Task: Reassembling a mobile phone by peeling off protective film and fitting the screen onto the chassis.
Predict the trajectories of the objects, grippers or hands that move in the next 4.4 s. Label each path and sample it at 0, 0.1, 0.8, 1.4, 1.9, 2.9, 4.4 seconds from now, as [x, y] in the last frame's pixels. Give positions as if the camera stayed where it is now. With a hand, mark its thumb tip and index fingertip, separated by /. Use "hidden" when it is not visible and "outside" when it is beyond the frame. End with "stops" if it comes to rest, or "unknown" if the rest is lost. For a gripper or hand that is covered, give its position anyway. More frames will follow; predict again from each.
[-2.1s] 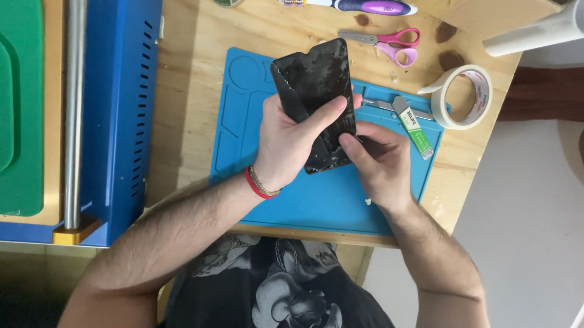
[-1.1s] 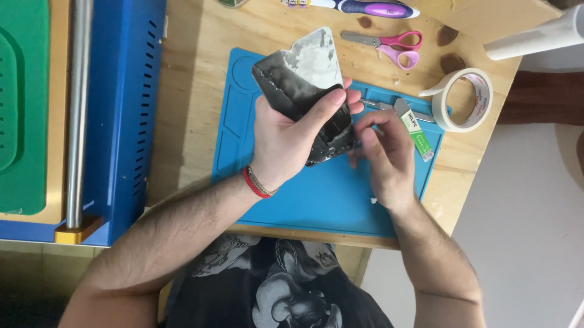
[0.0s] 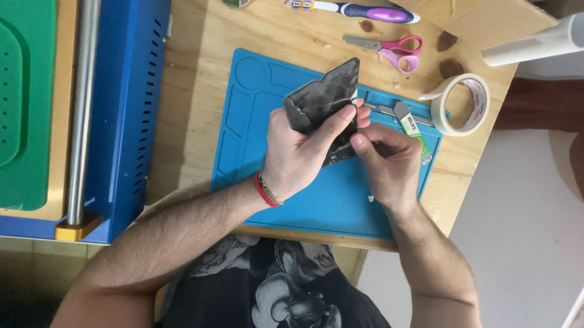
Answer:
black cracked phone screen: [327, 114] [327, 112] [325, 111] [338, 135] [353, 170] [323, 115] [318, 112]
left hand: [351, 109]/[361, 106] [351, 103]/[361, 101] [350, 106]/[359, 101] [371, 131]/[381, 126] [377, 175]/[378, 185] [358, 114]/[361, 103] [350, 103]/[355, 98]
right hand: [354, 137]/[351, 140] [359, 134]/[355, 147] [355, 138]/[352, 136] [431, 139]/[369, 128] [366, 135]/[370, 132] [372, 145]/[375, 114] [343, 145]/[339, 153]

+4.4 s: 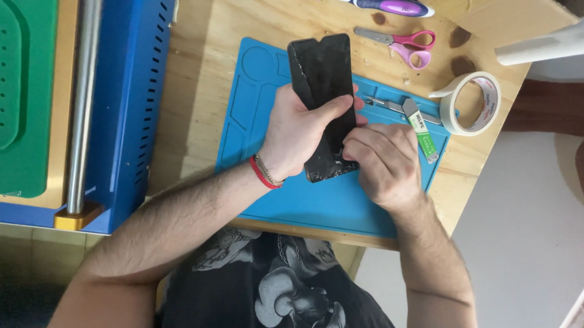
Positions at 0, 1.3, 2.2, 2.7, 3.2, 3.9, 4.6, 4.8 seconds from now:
black cracked phone screen: [326, 108] [307, 79] [324, 100] [328, 101] [347, 118] [325, 145] [314, 170] [314, 178]
left hand: [359, 99]/[364, 94] [334, 67]/[338, 60] [357, 96]/[364, 88] [354, 101]/[361, 90] [375, 126]/[384, 115] [332, 137]/[324, 74] [305, 195]/[329, 138] [306, 196]/[321, 160]
right hand: [350, 142]/[345, 150] [372, 160]/[365, 173] [354, 146]/[365, 132] [355, 147]/[343, 139] [363, 146]/[361, 148] [359, 149]/[359, 147] [366, 163]/[370, 145] [348, 190]/[347, 182]

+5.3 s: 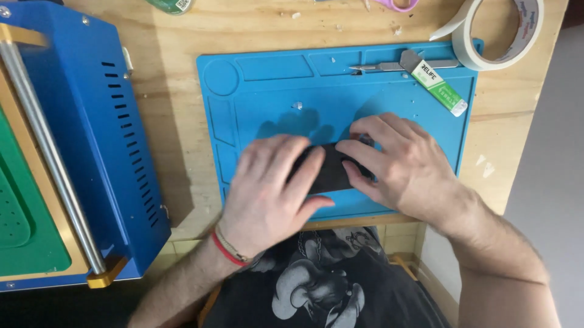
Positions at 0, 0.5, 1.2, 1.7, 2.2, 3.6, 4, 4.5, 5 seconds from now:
left hand: [340, 204]/[319, 152] [338, 191]/[360, 170] [335, 196]/[359, 170] [338, 195]/[358, 170] [335, 195]/[357, 170] stops
right hand: [345, 158]/[340, 146] [339, 145]/[355, 128] [347, 134]/[358, 126] [367, 194]/[342, 146] [366, 209]/[330, 154] [376, 209]/[337, 142] [376, 208]/[335, 141] [390, 210]/[358, 148] [374, 213]/[336, 151]

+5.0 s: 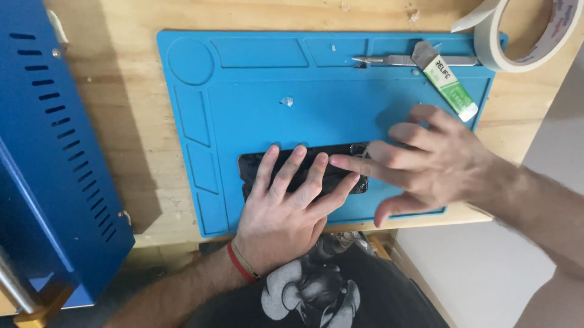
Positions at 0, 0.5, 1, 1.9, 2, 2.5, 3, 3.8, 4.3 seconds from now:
left hand: [329, 200]/[357, 176] [332, 202]/[357, 178] [328, 200]/[358, 179] [330, 201]/[356, 180] [328, 198]/[355, 177] [337, 208]/[345, 163] stops
right hand: [374, 229]/[336, 158] [389, 229]/[356, 164] [394, 239]/[357, 167] [360, 175]/[352, 169] [354, 178]/[355, 165] [359, 176]/[358, 163] [360, 222]/[344, 173] [385, 227]/[363, 167] [374, 223]/[346, 153]

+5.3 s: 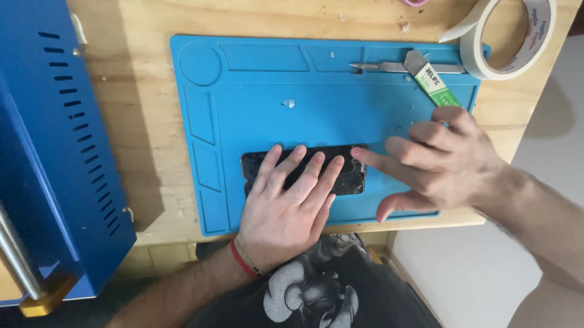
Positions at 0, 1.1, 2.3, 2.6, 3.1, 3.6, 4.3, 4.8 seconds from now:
right hand: [375, 222]/[355, 150] [373, 225]/[348, 145] [388, 219]/[375, 140] [391, 220]/[376, 147] [379, 220]/[355, 155] [388, 235]/[362, 162] [378, 233]/[353, 163] [370, 241]/[358, 170]

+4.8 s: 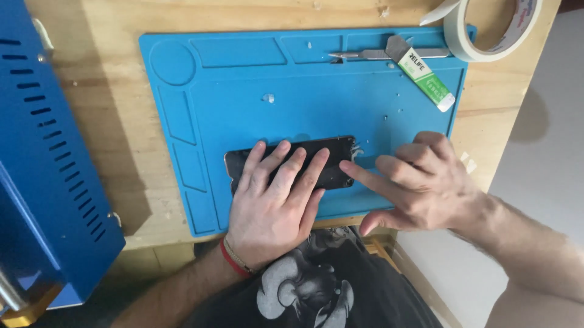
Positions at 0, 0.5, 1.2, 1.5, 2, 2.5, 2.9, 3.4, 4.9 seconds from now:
black cracked phone screen: [290, 169] [290, 168] [292, 167] [293, 167] [293, 168] [292, 167] [293, 169] [291, 171] [272, 185]
left hand: [323, 187]/[326, 152] [322, 187]/[325, 153] [326, 188]/[327, 154] [326, 188]/[328, 154] [326, 189]/[328, 155] [324, 188]/[327, 154] [324, 190]/[325, 157] [321, 192]/[319, 161] [279, 210]/[224, 154]
right hand: [361, 234]/[345, 163] [354, 237]/[339, 154] [369, 234]/[356, 145] [378, 171]/[380, 148] [361, 126]/[355, 142] [392, 138]/[385, 149] [341, 191]/[349, 139] [339, 185]/[339, 138] [297, 224]/[276, 176]

